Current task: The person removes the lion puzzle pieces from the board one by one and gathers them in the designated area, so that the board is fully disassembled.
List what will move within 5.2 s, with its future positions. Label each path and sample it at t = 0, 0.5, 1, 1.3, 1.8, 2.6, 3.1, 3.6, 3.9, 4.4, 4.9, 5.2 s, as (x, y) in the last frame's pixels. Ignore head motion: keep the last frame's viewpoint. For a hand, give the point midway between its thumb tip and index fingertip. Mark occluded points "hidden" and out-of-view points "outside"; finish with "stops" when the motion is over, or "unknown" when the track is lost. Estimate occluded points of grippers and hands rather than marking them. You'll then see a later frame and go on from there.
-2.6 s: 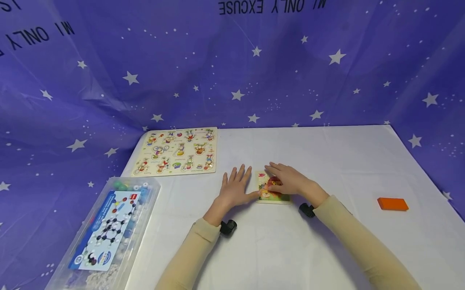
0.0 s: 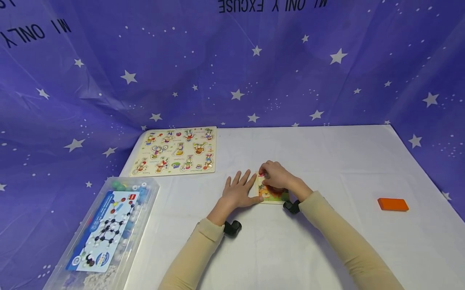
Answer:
cream corner puzzle piece with red logo: (262, 175) (262, 174) (265, 174) (280, 166) (305, 178) hidden hidden hidden hidden hidden (305, 178) (305, 178)
cream and red mane puzzle piece: (274, 178) (274, 178) (274, 178) (274, 178) (274, 178) (274, 178) (273, 179) (273, 177) (273, 176) (283, 168) (320, 175) (317, 177)
right hand: (260, 179) (260, 179) (260, 175) (278, 164) (303, 175) (274, 174) (269, 178) (268, 179) (267, 179) (280, 168) (316, 178) (313, 178)

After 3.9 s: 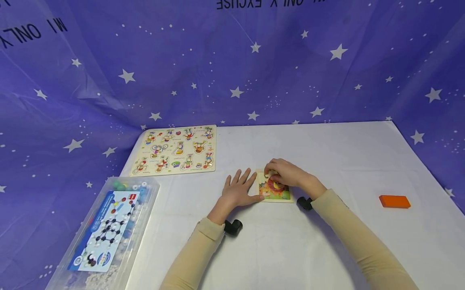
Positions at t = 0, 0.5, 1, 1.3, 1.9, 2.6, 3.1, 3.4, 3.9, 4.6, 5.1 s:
cream and red mane puzzle piece: (273, 175) (283, 166) (321, 173) (318, 175) (319, 177) hidden hidden hidden hidden hidden (323, 178)
dark red and brown corner puzzle piece: (283, 177) (283, 177) (283, 177) (283, 177) (283, 177) (283, 177) (283, 177) (284, 177) (283, 175) (292, 173) (335, 172)
right hand: (267, 177) (281, 166) (317, 176) (314, 176) (315, 178) (278, 172) (278, 177) (281, 178) (280, 176) (291, 171) (332, 168)

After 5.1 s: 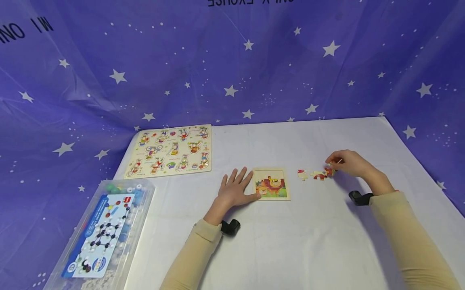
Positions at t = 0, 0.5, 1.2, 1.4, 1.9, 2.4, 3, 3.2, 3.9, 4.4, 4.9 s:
green and orange edge puzzle piece: (260, 184) (260, 184) (260, 184) (260, 184) (259, 184) (259, 183) (259, 182) (260, 181) (293, 185) (297, 188) (299, 190)
right hand: (327, 165) (331, 172) (302, 170) (275, 177) (257, 184) (256, 184) (256, 182) (258, 180) (292, 184) (298, 188) (298, 188)

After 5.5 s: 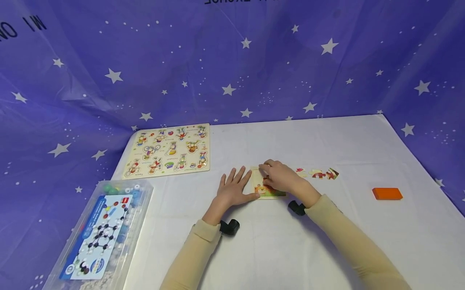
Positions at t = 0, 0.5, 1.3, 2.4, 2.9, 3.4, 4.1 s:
joined pair of lion face puzzle pieces: (270, 183) (270, 183) (271, 181) (300, 174) (319, 180) (318, 180) (328, 195)
right hand: (261, 175) (261, 182) (265, 181) (297, 168) (316, 171) (315, 173) (320, 190)

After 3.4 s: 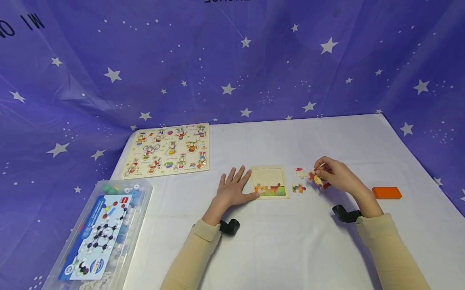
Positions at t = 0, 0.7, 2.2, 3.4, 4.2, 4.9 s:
joined pair of lion face puzzle pieces: (318, 180) (328, 194) stops
orange cub corner puzzle piece: (261, 191) (261, 191) (261, 191) (258, 190) (262, 187) (298, 206)
right hand: (315, 172) (320, 190) (267, 181) (257, 191) (260, 188) (296, 204)

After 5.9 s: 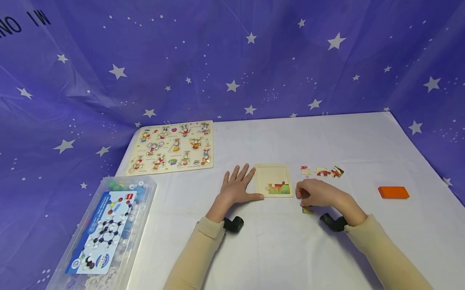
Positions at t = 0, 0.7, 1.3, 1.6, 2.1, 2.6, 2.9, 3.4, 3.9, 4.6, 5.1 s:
green and red edge puzzle piece: (274, 189) (271, 190) (271, 190) (272, 189) (273, 188) (308, 197) (326, 204) (328, 206) hidden hidden hidden
right hand: (299, 202) (264, 183) (267, 195) (268, 195) (269, 190) (304, 196) (321, 206) (323, 205) (283, 190) (280, 192) (284, 189)

